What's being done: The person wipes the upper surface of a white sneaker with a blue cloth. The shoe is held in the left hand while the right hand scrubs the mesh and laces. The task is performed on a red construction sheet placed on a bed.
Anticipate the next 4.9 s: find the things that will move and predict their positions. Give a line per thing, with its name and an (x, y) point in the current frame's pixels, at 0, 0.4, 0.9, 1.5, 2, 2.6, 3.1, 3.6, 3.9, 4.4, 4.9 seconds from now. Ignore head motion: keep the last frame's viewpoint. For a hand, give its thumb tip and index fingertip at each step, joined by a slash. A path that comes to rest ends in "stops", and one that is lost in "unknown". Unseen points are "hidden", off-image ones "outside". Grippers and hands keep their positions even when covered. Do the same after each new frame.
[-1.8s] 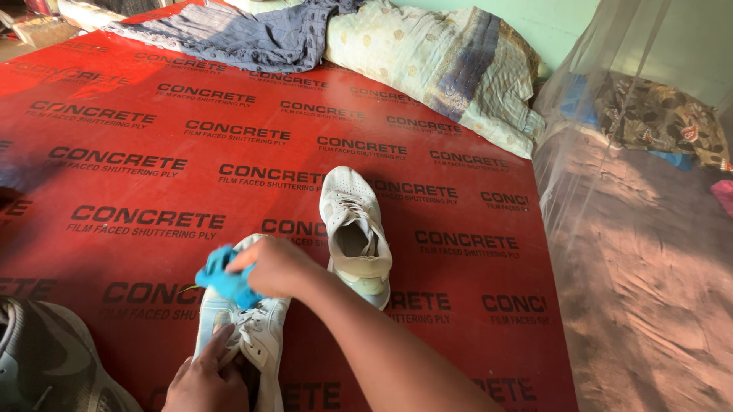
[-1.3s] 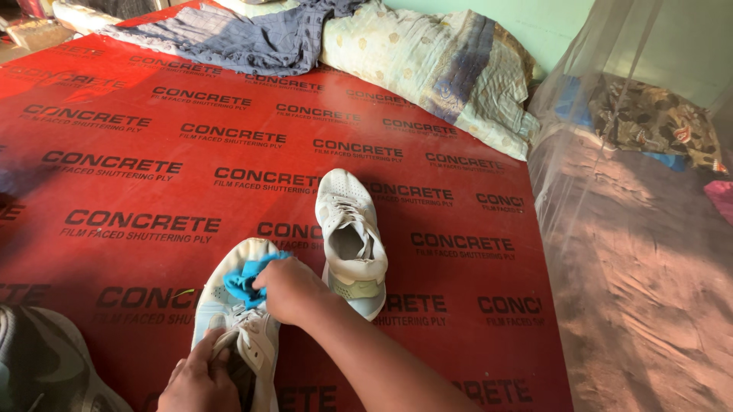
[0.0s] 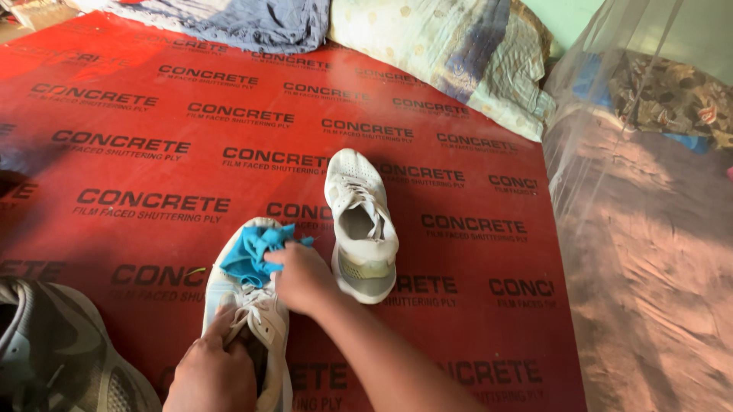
blue cloth: (254, 253) (273, 273) (258, 261) (317, 332) (266, 308) (297, 286) (298, 290) (297, 254) (273, 236) (220, 294) (259, 242)
white sneaker: (249, 322) (250, 323) (250, 321) (246, 332) (237, 328) (243, 327) (240, 324) (246, 324) (242, 321) (232, 323) (242, 326)
left hand: (235, 337)/(228, 304) (229, 325)/(220, 312) (225, 329)/(222, 314) (221, 336)/(205, 307) (254, 349)/(217, 311) (228, 344)/(225, 307) (289, 350)/(266, 348) (237, 347)/(235, 343) (222, 347)/(228, 343) (212, 352)/(212, 327) (223, 347)/(221, 325)
right hand: (275, 273)/(262, 258) (296, 270)/(276, 262) (279, 287)/(267, 276) (304, 298)/(297, 290) (265, 326)/(259, 301) (303, 292)/(300, 270) (309, 289)/(300, 267) (304, 248)/(300, 241) (275, 228)/(291, 243) (247, 328)/(226, 303) (282, 264)/(259, 234)

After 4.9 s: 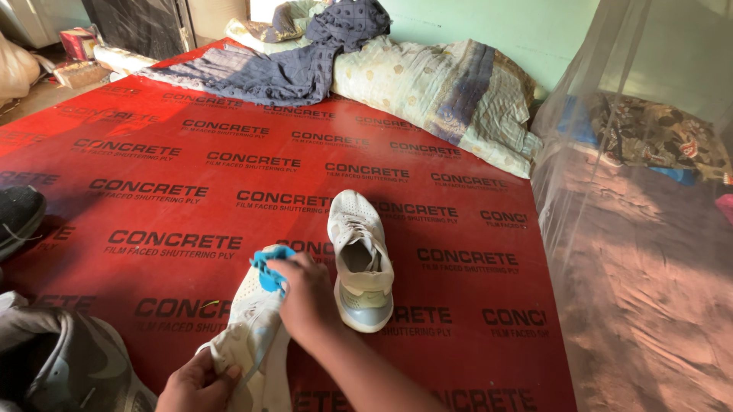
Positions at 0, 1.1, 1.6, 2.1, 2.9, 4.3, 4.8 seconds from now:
blue cloth: (270, 267) (279, 321) (287, 254) (260, 347) (250, 341) (264, 306) (270, 344)
left hand: (238, 363)/(236, 344) (236, 364)/(235, 342) (241, 363)/(240, 340) (232, 364)/(231, 341) (235, 367)/(235, 350) (250, 364)/(249, 357) (255, 363)/(253, 353)
right hand: (290, 285)/(271, 259) (282, 337)/(284, 314) (296, 266)/(290, 245) (272, 367)/(258, 354) (267, 375)/(241, 365) (273, 342)/(249, 324) (278, 358)/(259, 342)

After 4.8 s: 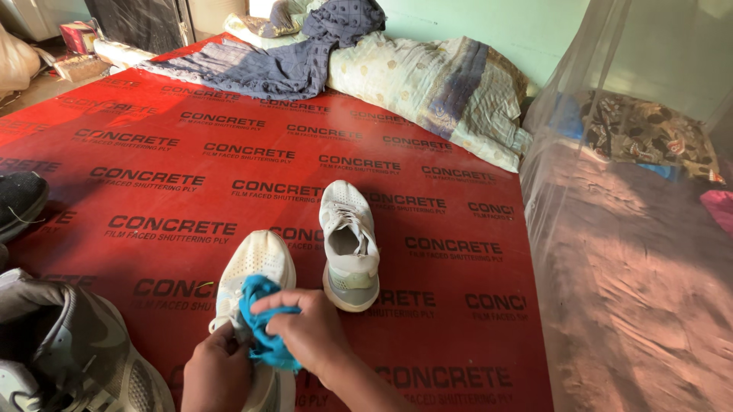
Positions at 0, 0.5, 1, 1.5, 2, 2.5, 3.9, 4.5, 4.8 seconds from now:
blue cloth: (262, 317) (266, 295) (264, 291) (210, 304) (233, 310) (268, 263) (239, 310) (263, 284) (251, 271)
white sneaker: (251, 325) (267, 339) (275, 348) (265, 326) (276, 319) (266, 320) (267, 315) stops
left hand: (249, 340)/(248, 331) (275, 339)/(265, 325) (279, 312)/(254, 279) (212, 314)/(190, 299) (235, 322)/(209, 304) (260, 273)/(262, 249) (223, 299)/(233, 293) (240, 304)/(255, 290) (229, 270)/(240, 249)
right hand: (269, 330)/(253, 316) (283, 292)/(277, 265) (277, 294)/(273, 282) (265, 341)/(287, 292) (272, 340)/(285, 299) (276, 337)/(278, 296) (274, 334)/(275, 299) (262, 333)/(277, 304) (262, 336)/(275, 303)

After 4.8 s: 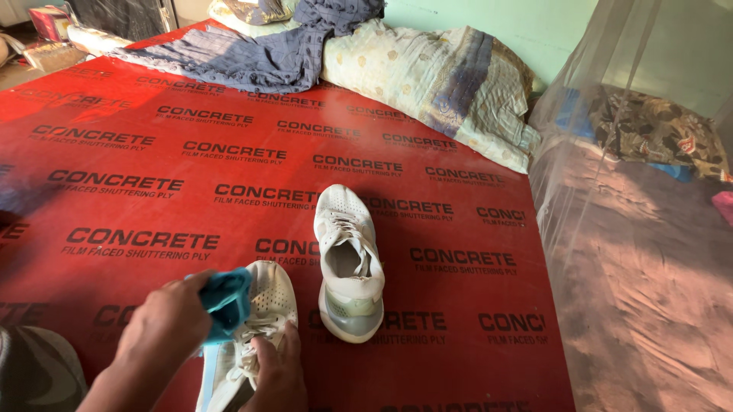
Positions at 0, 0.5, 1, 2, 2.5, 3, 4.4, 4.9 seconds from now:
blue cloth: (226, 301) (229, 295) (230, 280) (256, 272) (226, 349) (247, 295) (195, 321) (204, 365)
white sneaker: (249, 348) (247, 346) (248, 344) (244, 352) (243, 353) (247, 349) (238, 364) (235, 365)
left hand: (197, 302)/(212, 272) (228, 309)/(211, 314) (204, 306)/(218, 265) (234, 284)/(252, 255) (219, 374)/(219, 365) (214, 317)/(228, 281) (190, 345)/(164, 345) (184, 385)/(175, 387)
right hand: (240, 379)/(256, 336) (239, 379)/(256, 338) (239, 375)/(258, 336) (256, 381)/(257, 332) (257, 373)/(261, 335) (248, 374)/(258, 334) (257, 388)/(254, 342) (254, 387)/(253, 341)

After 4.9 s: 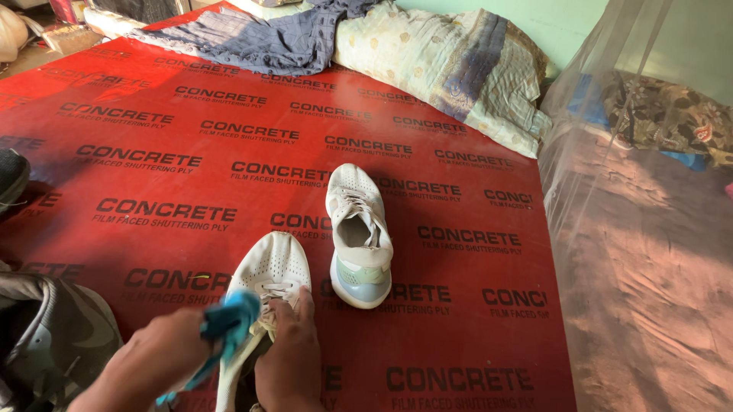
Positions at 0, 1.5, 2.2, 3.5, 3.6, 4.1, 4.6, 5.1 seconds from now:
blue cloth: (229, 324) (259, 278) (261, 284) (279, 255) (277, 270) (273, 314) (263, 294) (220, 298)
white sneaker: (259, 322) (265, 314) (263, 315) (267, 322) (263, 331) (260, 364) (265, 381) outside
left hand: (213, 340)/(204, 343) (241, 287)/(240, 289) (251, 318)/(261, 285) (261, 275)/(270, 265) (260, 277)/(262, 272) (244, 328)/(237, 319) (259, 323)/(242, 306) (251, 324)/(229, 311)
right hand: (276, 341)/(274, 303) (273, 332)/(272, 305) (258, 326)/(271, 302) (272, 326)/(273, 304) (271, 322)/(272, 300) (268, 358)/(293, 307) (287, 354)/(298, 326) (200, 393)/(220, 281)

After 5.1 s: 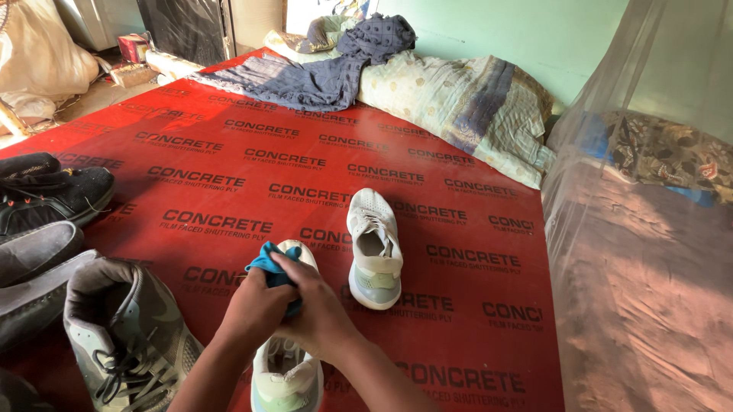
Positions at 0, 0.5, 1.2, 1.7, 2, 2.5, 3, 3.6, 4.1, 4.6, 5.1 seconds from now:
blue cloth: (273, 268) (306, 263) (291, 276) (304, 255) (321, 241) (322, 251) (314, 267) (306, 272) (291, 283) (297, 266) (314, 206)
white sneaker: (286, 348) (287, 325) (293, 323) (294, 324) (294, 324) (292, 320) (290, 320) (291, 318) (293, 316) (312, 280) (273, 258)
left hand: (291, 290)/(274, 284) (287, 304)/(292, 312) (281, 323)/(281, 295) (281, 311)/(273, 303) (316, 328)/(310, 325) (295, 322)/(293, 324) (290, 329)/(288, 325) (287, 300)/(276, 305) (287, 297)/(284, 287) (275, 269)/(292, 277) (252, 274)/(271, 265)
right hand: (264, 321)/(277, 252) (310, 281)/(310, 246) (295, 291)/(293, 259) (307, 271)/(308, 238) (318, 261)/(326, 227) (323, 268)/(325, 234) (317, 284)/(317, 247) (309, 291)/(309, 254) (304, 299)/(303, 279) (310, 283)/(303, 266) (313, 220)/(321, 196)

